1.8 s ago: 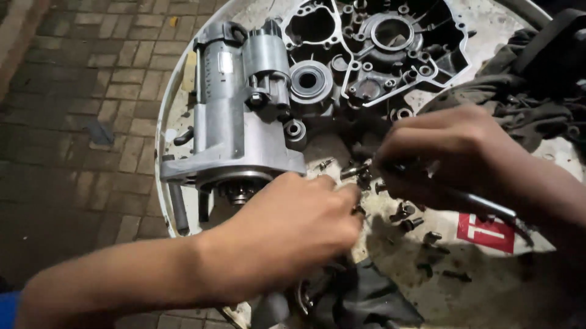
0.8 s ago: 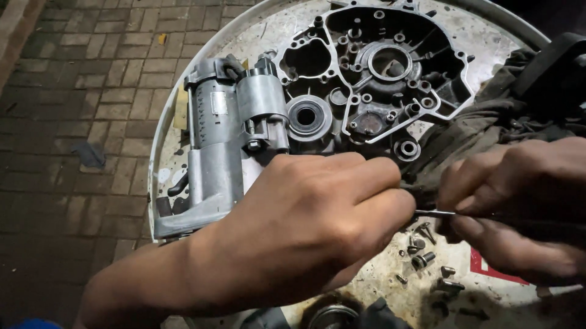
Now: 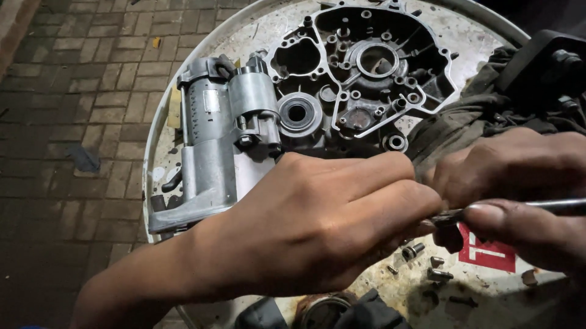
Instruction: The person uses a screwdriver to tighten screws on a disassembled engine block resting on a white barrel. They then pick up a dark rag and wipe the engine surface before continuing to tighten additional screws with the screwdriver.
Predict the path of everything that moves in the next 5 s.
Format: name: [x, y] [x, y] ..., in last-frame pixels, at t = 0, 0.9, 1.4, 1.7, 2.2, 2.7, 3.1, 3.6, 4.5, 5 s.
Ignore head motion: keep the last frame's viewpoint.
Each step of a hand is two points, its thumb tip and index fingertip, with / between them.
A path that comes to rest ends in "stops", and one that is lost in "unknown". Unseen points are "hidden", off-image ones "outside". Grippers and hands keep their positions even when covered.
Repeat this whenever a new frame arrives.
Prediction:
thin metal rod tool with frayed wire tip: [540, 207] [536, 160] [513, 162] [503, 170] [528, 218] [534, 213] [534, 223] [448, 190] [539, 176] [535, 174]
left hand: [420, 217]/[426, 209] [412, 173]/[421, 171] [394, 188]/[375, 199] [373, 184]/[359, 190] [381, 176]/[411, 148] [365, 168]/[403, 109] [391, 176]/[416, 127] [416, 186]/[411, 171] [394, 170]/[401, 172] [393, 166]/[402, 166]
right hand: [465, 212]/[449, 228] [462, 172]/[447, 185] [412, 179]/[428, 195] [404, 179]/[406, 203] [421, 170]/[417, 170] [422, 147]/[420, 150] [428, 153]/[431, 148] [437, 212]/[435, 177] [477, 169]/[449, 192] [473, 170]/[445, 194]

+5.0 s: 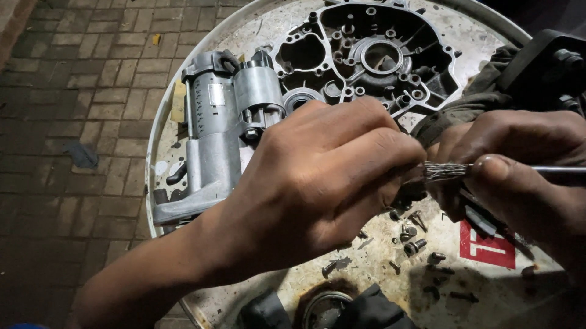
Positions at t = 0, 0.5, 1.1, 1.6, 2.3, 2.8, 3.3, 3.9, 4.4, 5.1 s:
thin metal rod tool with frayed wire tip: [545, 170] [552, 163] [521, 185] [515, 180] [511, 179] [516, 181] [510, 176] [505, 174] [494, 185] [510, 203]
left hand: [402, 160]/[411, 161] [424, 198]/[423, 178] [417, 185]/[383, 212] [414, 187]/[384, 188] [397, 183]/[383, 199] [413, 179]/[413, 174] [400, 203]/[402, 184] [392, 184]/[406, 178] [396, 201]/[391, 202] [409, 194]/[409, 206]
right hand: [483, 165]/[452, 190] [495, 159]/[461, 184] [417, 224]/[463, 224] [405, 205]/[448, 213] [392, 245]/[420, 240] [410, 220]/[418, 227] [393, 232]/[422, 235] [413, 218]/[436, 214] [398, 230]/[430, 243] [404, 264]/[443, 261]

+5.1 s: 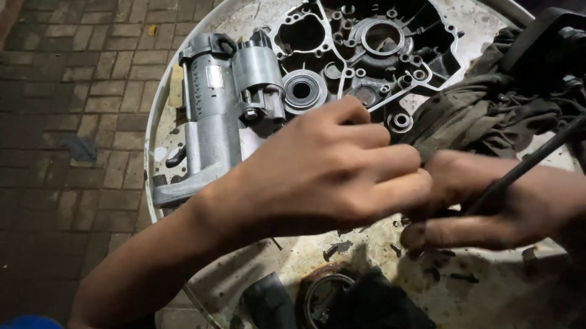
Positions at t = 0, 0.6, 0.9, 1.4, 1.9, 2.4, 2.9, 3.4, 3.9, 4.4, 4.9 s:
thin metal rod tool with frayed wire tip: [513, 175] [528, 138] [525, 148] [541, 142] [490, 144] [490, 116] [533, 107] [580, 97] outside [582, 57] outside
dark olive rag: [485, 114] [485, 114] [485, 114] [485, 114] [485, 114] [485, 114] [485, 114] outside [529, 75] [511, 92] [534, 85]
left hand: [412, 167]/[412, 180] [428, 172]/[426, 130] [429, 159]/[402, 152] [426, 170]/[433, 162] [428, 165]/[415, 159] [424, 166]/[412, 152] [455, 139]/[481, 128] [507, 82]/[505, 103] [481, 38]/[470, 56] [463, 80]/[483, 57] [508, 64]/[514, 46]
right hand: [406, 240]/[445, 237] [449, 136]/[446, 170] [445, 141]/[459, 168] [492, 138]/[461, 163] [541, 104]/[486, 150] [552, 107]/[510, 108] unknown

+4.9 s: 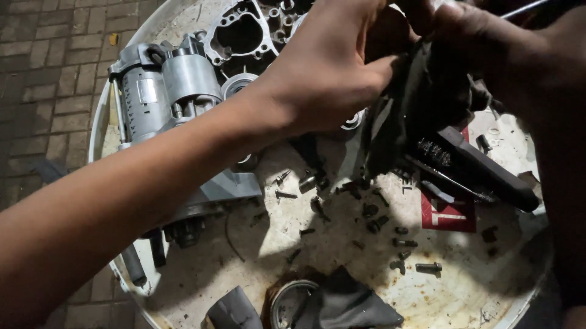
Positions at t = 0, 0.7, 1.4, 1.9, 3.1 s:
thin metal rod tool with frayed wire tip: [520, 11] [538, 15] [575, 1] outside outside
dark olive rag: [417, 96] [427, 95] [466, 92] [481, 103] [507, 123]
left hand: [427, 59]/[426, 42] [400, 57]/[416, 45] [442, 67]/[443, 34] [416, 76]/[424, 59] [426, 65]/[426, 38]
right hand: [449, 11]/[420, 48] [452, 20]/[444, 60] [439, 27]/[466, 47] [431, 69]/[453, 73] [441, 76]/[458, 68]

